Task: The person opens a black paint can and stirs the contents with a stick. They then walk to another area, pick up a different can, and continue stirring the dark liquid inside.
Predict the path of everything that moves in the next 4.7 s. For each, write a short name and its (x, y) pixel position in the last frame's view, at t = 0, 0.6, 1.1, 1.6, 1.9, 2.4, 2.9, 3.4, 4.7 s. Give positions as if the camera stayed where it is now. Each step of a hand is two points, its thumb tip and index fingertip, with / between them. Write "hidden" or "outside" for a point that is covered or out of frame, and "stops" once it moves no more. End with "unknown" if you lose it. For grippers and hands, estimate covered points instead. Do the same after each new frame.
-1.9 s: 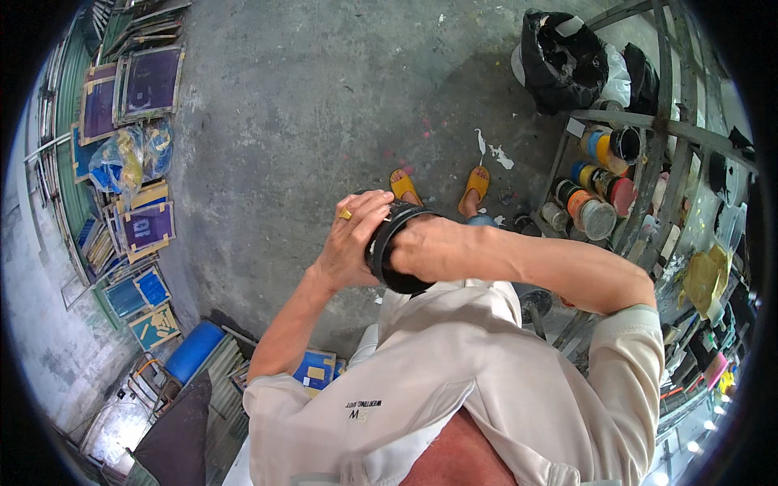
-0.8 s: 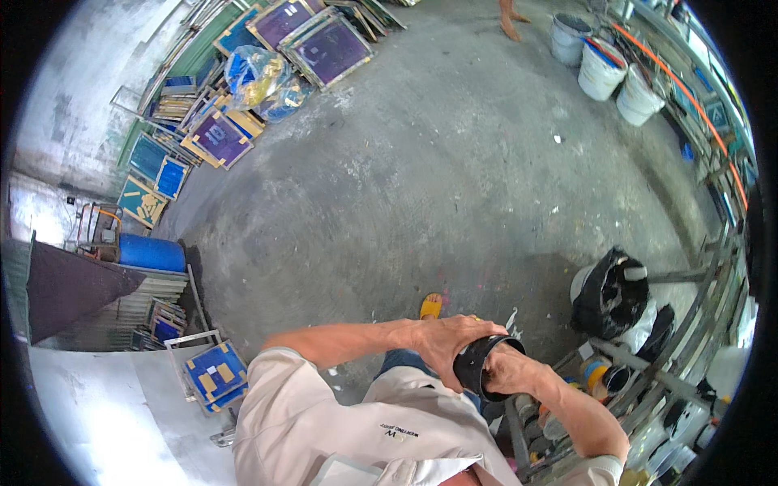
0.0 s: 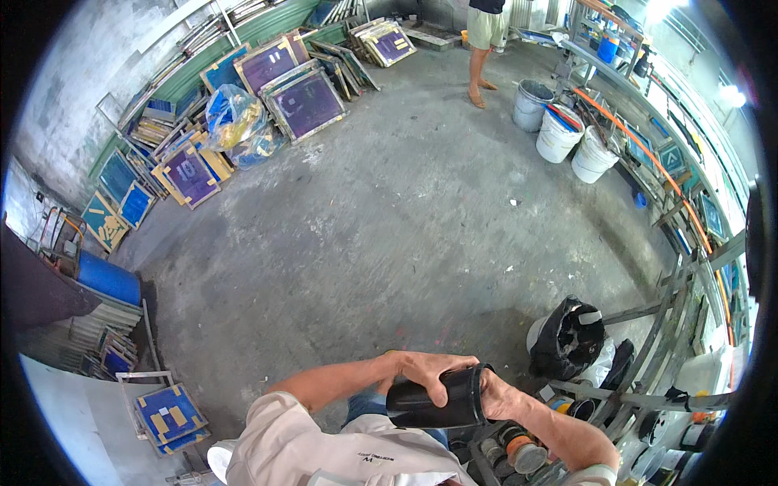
open black paint can: (438, 399) (488, 390) (481, 388) (478, 391) (472, 403) (475, 393) (464, 388) (468, 399) (471, 398)
left hand: (441, 405)/(480, 379) (459, 399)/(497, 364) (452, 410)/(487, 361) (444, 415)/(485, 362) (439, 423)/(485, 371) (446, 410)/(483, 360) (438, 413)/(478, 357) (444, 418)/(476, 365) (440, 417)/(483, 365)
right hand: (452, 411)/(444, 393) (486, 384)/(495, 367) (476, 398)/(468, 378) (483, 407)/(468, 397) (475, 413)/(461, 407) (469, 402)/(470, 389) (468, 396)/(467, 387) (469, 411)/(456, 403) (464, 420)/(453, 388)

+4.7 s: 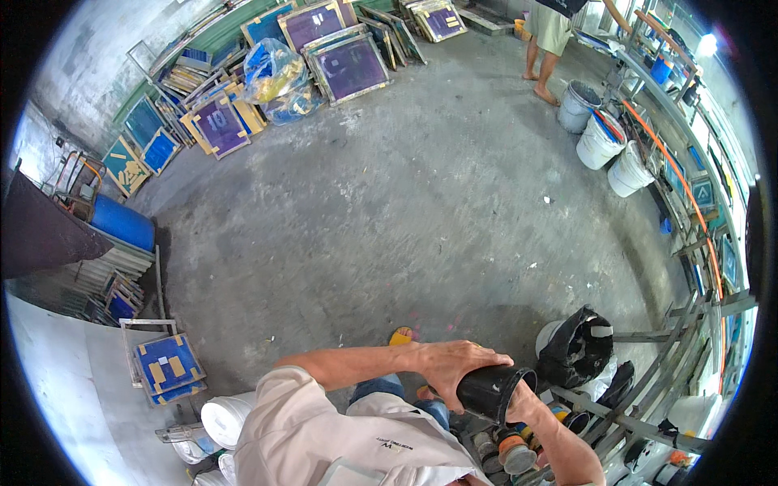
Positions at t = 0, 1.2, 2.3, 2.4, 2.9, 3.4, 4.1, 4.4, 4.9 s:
open black paint can: (495, 394) (518, 389) (521, 392) (519, 392) (519, 383) (489, 384) stops
left hand: (460, 408)/(512, 363) (481, 408)/(534, 356) (474, 420)/(518, 359) (474, 414)/(516, 360) (479, 399)/(523, 355) (459, 396)/(497, 357) (457, 386)/(491, 350) stops
right hand: (481, 414)/(476, 381) (501, 409)/(494, 387) (488, 377)/(482, 360) (489, 376)/(481, 360) (490, 374)/(483, 360) (483, 396)/(472, 385) (499, 406)/(495, 407) (508, 412)/(500, 411) (517, 420)/(492, 410)

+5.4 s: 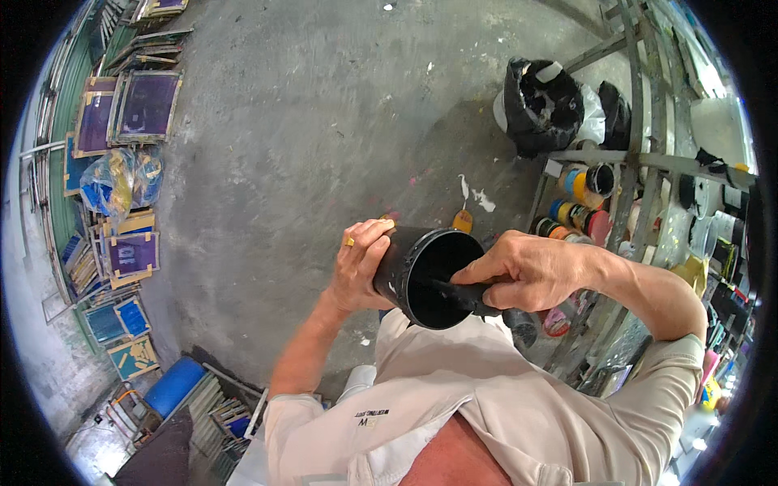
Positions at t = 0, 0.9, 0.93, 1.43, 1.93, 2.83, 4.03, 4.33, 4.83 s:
open black paint can: (430, 276) (430, 251) (430, 250) (421, 236) (426, 235) (431, 222) (414, 248) (413, 254) (359, 279)
dark paint-covered stirring stick: (459, 295) hidden hidden hidden hidden hidden (436, 253) (434, 269) (526, 175)
left hand: (414, 287)/(390, 238) (411, 276)/(407, 223) (411, 275)/(408, 223) (416, 274)/(396, 212) (409, 262)/(402, 212) (420, 260)/(405, 201) (400, 278)/(382, 223) (403, 286)/(382, 228) (357, 276)/(322, 236)
right hand: (499, 298)/(464, 295) (416, 266)/(407, 252) (414, 267)/(406, 252) (412, 260)/(395, 236) (428, 254)/(415, 236) (440, 227)/(434, 218) (454, 259)/(449, 255) (458, 272)/(454, 269) (544, 183)/(518, 153)

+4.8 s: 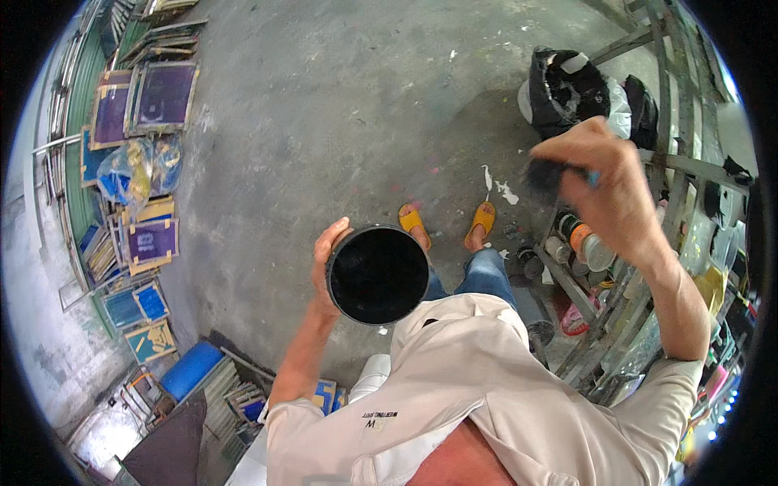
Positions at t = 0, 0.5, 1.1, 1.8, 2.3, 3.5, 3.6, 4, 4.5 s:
open black paint can: (377, 275) (390, 289) (374, 242) (302, 276) (200, 291) (159, 247) (159, 251) (142, 283) (134, 297)
left hand: (375, 271)/(339, 230) (373, 271)/(346, 234) (400, 277)/(334, 237) (343, 295)/(285, 289) (227, 292)/(203, 299) (189, 336)/(197, 340) (195, 336)/(201, 339) (210, 322)/(220, 325) (169, 348)/(175, 350)
right hand: (572, 184)/(546, 151) (595, 79)/(605, 61) (618, 171)/(563, 154) (347, 282)/(320, 190) (212, 313)/(176, 265) (161, 253)/(148, 234) (163, 258)/(151, 241) (145, 287)/(135, 274) (137, 300)/(128, 292)

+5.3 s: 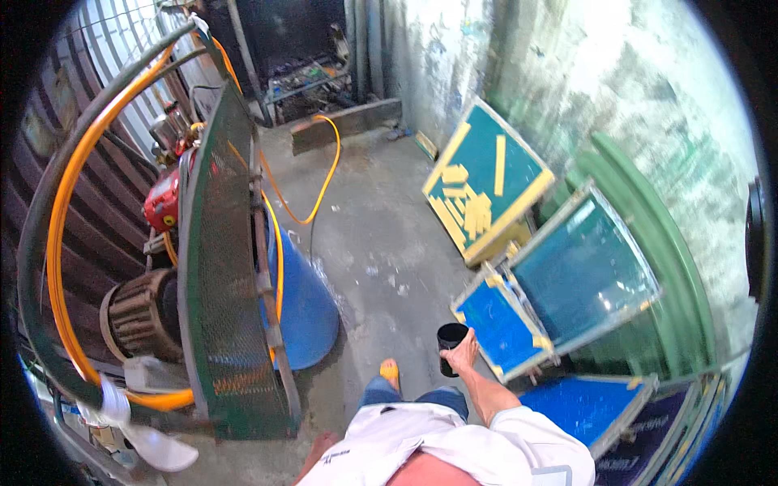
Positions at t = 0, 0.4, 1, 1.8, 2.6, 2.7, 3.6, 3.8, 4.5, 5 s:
open black paint can: (452, 347) (412, 144) (381, 145) (381, 145) (381, 145) (381, 145) hidden hidden hidden hidden
left hand: (336, 436)/(332, 436) (353, 440)/(347, 444) (403, 459)/(391, 464) (387, 480)/(391, 475) outside outside outside outside (138, 401)/(138, 397) (118, 328)/(119, 329)
right hand: (444, 353)/(472, 329) (409, 162)/(433, 147) (426, 351)/(427, 336) (420, 373)/(425, 368) (383, 358)/(389, 350) (380, 375)/(387, 369) (216, 437)/(221, 432) (263, 419)/(270, 421) (162, 350)/(170, 345) (171, 323)/(175, 323)

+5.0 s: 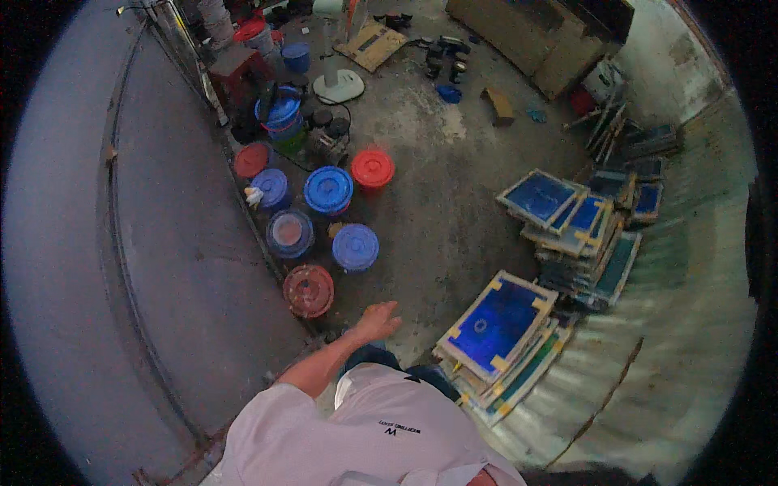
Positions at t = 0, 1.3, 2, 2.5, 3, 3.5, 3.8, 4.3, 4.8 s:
left hand: (398, 320)/(392, 305) (415, 113)/(405, 120) (417, 149)/(404, 169) (424, 145)/(419, 168) (422, 130)/(424, 151) stops
right hand: (464, 424)/(466, 426) (536, 192)/(539, 193) (407, 73)/(400, 67) (342, 113)/(330, 104) (329, 134)/(320, 119) (338, 123)/(326, 111) (313, 123)/(301, 105) (316, 127)/(299, 114) (350, 129)/(338, 134)

